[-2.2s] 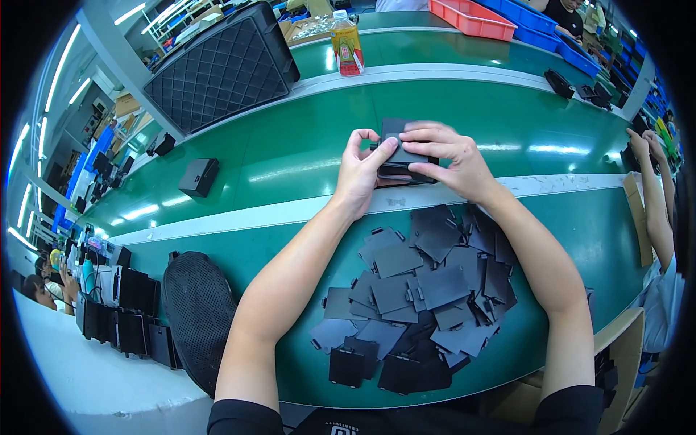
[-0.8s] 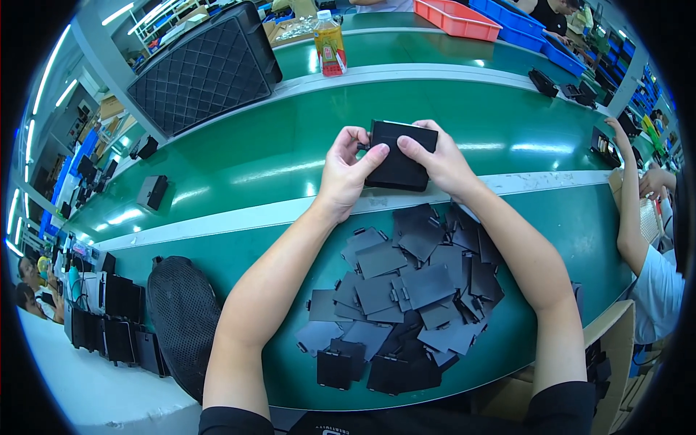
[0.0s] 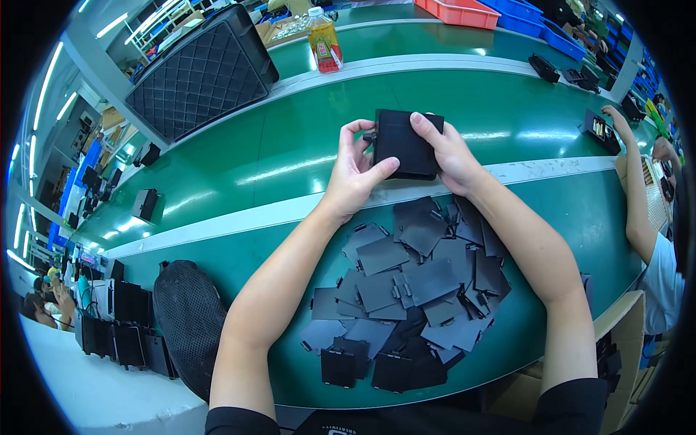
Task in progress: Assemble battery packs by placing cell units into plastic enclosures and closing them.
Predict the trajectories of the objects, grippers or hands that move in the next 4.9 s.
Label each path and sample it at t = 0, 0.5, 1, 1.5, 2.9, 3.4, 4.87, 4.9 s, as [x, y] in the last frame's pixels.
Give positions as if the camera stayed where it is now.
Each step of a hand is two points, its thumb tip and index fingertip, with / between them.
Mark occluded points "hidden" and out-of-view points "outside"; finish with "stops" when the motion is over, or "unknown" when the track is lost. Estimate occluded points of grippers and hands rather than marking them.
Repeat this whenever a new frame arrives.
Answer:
black plastic battery enclosure: [408, 145] [353, 143] [332, 144] [280, 153] [146, 212] stops
black plastic battery enclosure: [601, 130] [601, 130] [601, 130] [601, 130] [601, 130] [601, 130] [506, 139] [503, 139]
left hand: [390, 157]/[369, 133] [355, 145]/[338, 130] [359, 152]/[345, 121] [339, 160]/[327, 128] [380, 169]/[380, 156] [391, 166]/[388, 153] [384, 167]/[368, 178] [390, 163]/[379, 174]
right hand: [410, 123]/[403, 127] [416, 118]/[416, 109] [456, 99]/[455, 92] [473, 108]/[475, 108] [360, 215]/[343, 169] [350, 191]/[368, 166] [492, 109]/[516, 123] [487, 111]/[511, 123]

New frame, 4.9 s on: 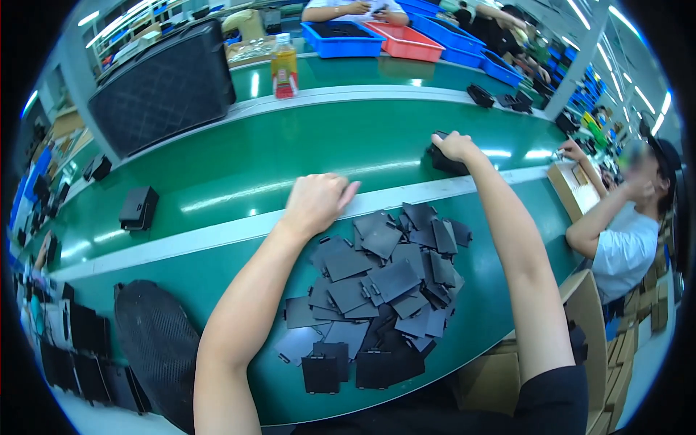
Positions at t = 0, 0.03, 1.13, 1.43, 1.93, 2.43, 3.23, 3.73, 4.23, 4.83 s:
black plastic battery enclosure: [448, 158] [446, 158] [364, 156] [362, 157] [368, 152] [357, 155] [346, 162] [360, 158] [362, 152] [319, 149]
flat black battery cover: hidden hidden hidden hidden hidden hidden [402, 198] [387, 136] [382, 143] [321, 142]
left hand: [341, 184]/[325, 195] [347, 180]/[335, 191] [335, 154]/[344, 157] [335, 155]/[343, 156] [342, 162]/[347, 153] [321, 153]/[320, 151] [307, 153]/[310, 158] [325, 163]/[325, 154] [335, 167]/[323, 155] [312, 152]/[291, 152]
right hand: [435, 132]/[457, 144] [431, 134]/[452, 144] [353, 149]/[355, 148] [351, 150]/[358, 141] [350, 152]/[363, 139] [361, 142]/[376, 135] [385, 226]/[377, 212] [362, 169]/[349, 158] [358, 158]/[364, 125] [396, 133]/[395, 127]

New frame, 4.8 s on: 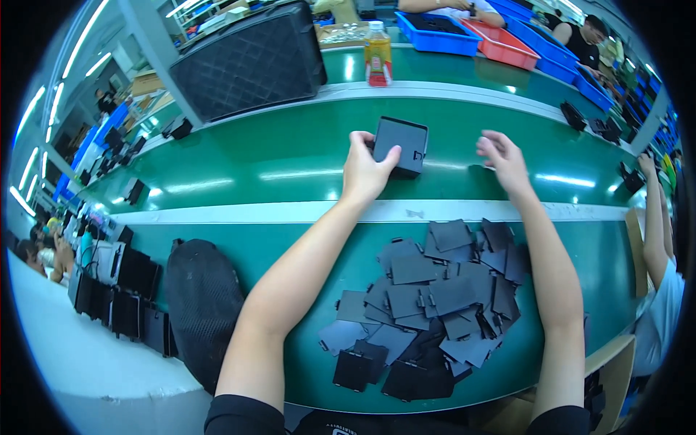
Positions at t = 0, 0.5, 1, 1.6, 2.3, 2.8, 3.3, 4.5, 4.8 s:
black plastic battery enclosure: [400, 146] [294, 156] stops
flat black battery cover: [400, 142] [268, 161] [268, 161] [268, 161] hidden hidden hidden hidden hidden
left hand: [394, 147]/[373, 143] [426, 180]/[427, 173] [426, 198]/[424, 194] [421, 209]/[411, 213] [413, 206]/[393, 212] [412, 206]/[392, 211] unknown
right hand: [481, 141]/[480, 134] [542, 141]/[536, 139] [539, 152]/[546, 164] [540, 156]/[544, 155] [533, 151]/[537, 168] [534, 148]/[537, 165] [537, 150]/[542, 150] [533, 153]/[537, 150] [520, 164]/[531, 157]

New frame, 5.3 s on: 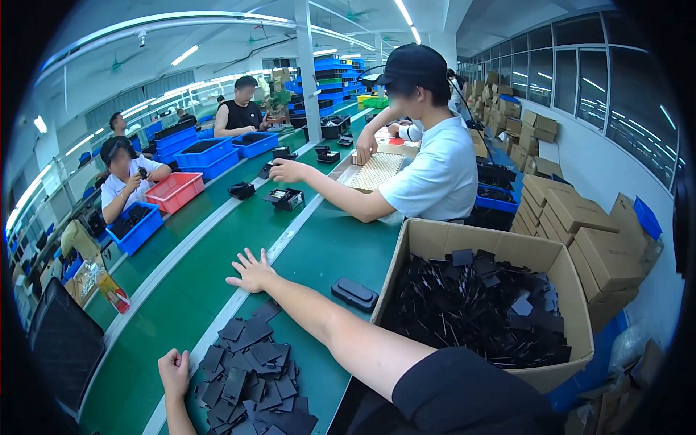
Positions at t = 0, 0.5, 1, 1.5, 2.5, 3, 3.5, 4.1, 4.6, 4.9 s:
black plastic battery enclosure: [285, 199] [285, 199] [285, 199] [285, 199] [147, 340] [155, 326] [165, 335] [163, 338] [165, 331] [158, 322]
left hand: [184, 355]/[178, 367] [185, 357]/[180, 369] [186, 358]/[181, 371] [188, 358]/[183, 372] [160, 350]/[168, 343] [169, 356]/[176, 351] [162, 346]/[168, 350] [167, 342]/[170, 343] [172, 342]/[166, 340] [167, 350]/[161, 350]
right hand: [228, 279]/[236, 261] [229, 273]/[237, 259] [228, 260]/[237, 254] [234, 244]/[240, 236] [183, 357]/[167, 338] [195, 358]/[176, 336] [197, 318]/[183, 321] [186, 344]/[163, 323] [171, 318]/[168, 306] [165, 315]/[170, 319]

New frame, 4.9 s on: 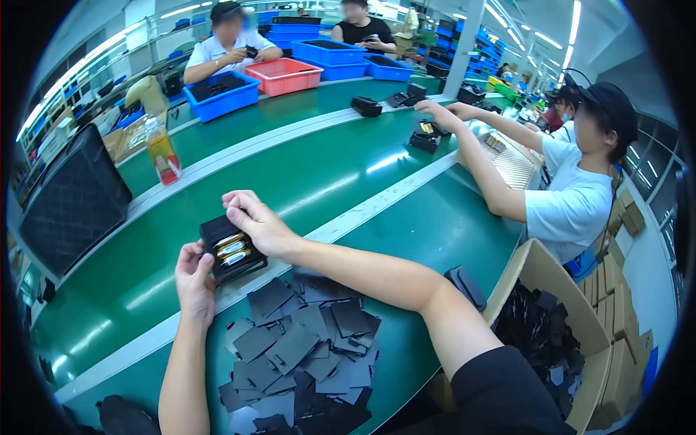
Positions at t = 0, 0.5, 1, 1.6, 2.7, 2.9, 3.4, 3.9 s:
black plastic battery enclosure: [233, 248] [233, 249] [214, 247] [238, 251] [227, 249] [224, 257] [206, 250] [200, 242]
black plastic battery enclosure: [425, 138] [425, 138] [425, 138] [425, 138] [425, 138] [425, 138] [425, 138] [336, 175]
flat black battery cover: hidden hidden hidden [234, 234] [225, 244] [224, 255] [206, 245] [201, 238]
left hand: [209, 257]/[200, 253] [209, 254]/[199, 255] [193, 249]/[190, 248] [218, 258]/[205, 243] [210, 259]/[198, 258] [201, 249]/[201, 247] [190, 246]/[187, 250] [203, 251]/[192, 240]
right hand: [226, 213]/[230, 220] [224, 220]/[235, 205] [253, 274]/[243, 239] [252, 223]/[242, 221] [223, 250]/[229, 200] [217, 259]/[226, 219] [250, 217]/[257, 177] [315, 177]/[319, 144]

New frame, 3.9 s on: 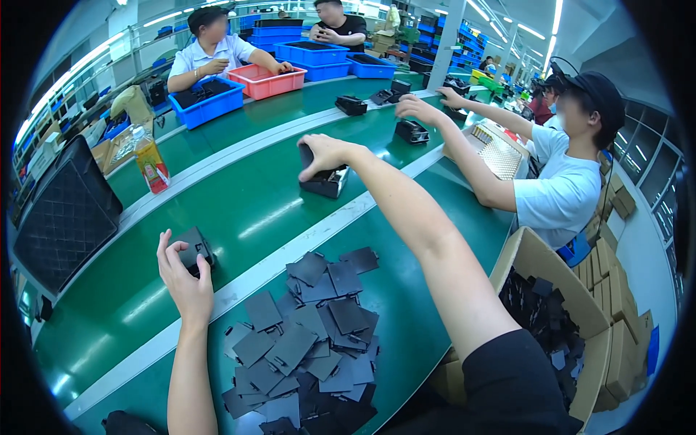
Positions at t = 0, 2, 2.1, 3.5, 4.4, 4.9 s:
black plastic battery enclosure: [193, 250] [119, 309] stops
black plastic battery enclosure: [324, 176] [197, 273] [199, 273] [198, 257] [208, 256] [189, 252]
black plastic battery enclosure: [412, 132] [412, 132] [412, 132] [412, 132] [412, 132] [286, 188]
flat black battery cover: [193, 247] [117, 305] stops
flat black battery cover: hidden hidden hidden [218, 255] [216, 251] [191, 246]
left hand: [195, 259]/[184, 249] [230, 265]/[215, 239] [231, 265]/[216, 240] [179, 252]/[184, 255] [208, 259]/[196, 251] [198, 256]/[174, 246]
right hand: [303, 179]/[305, 146] [216, 244]/[218, 221] [218, 243]/[220, 222] [238, 264]/[222, 253] [225, 243]/[223, 215] [282, 200]/[281, 159]

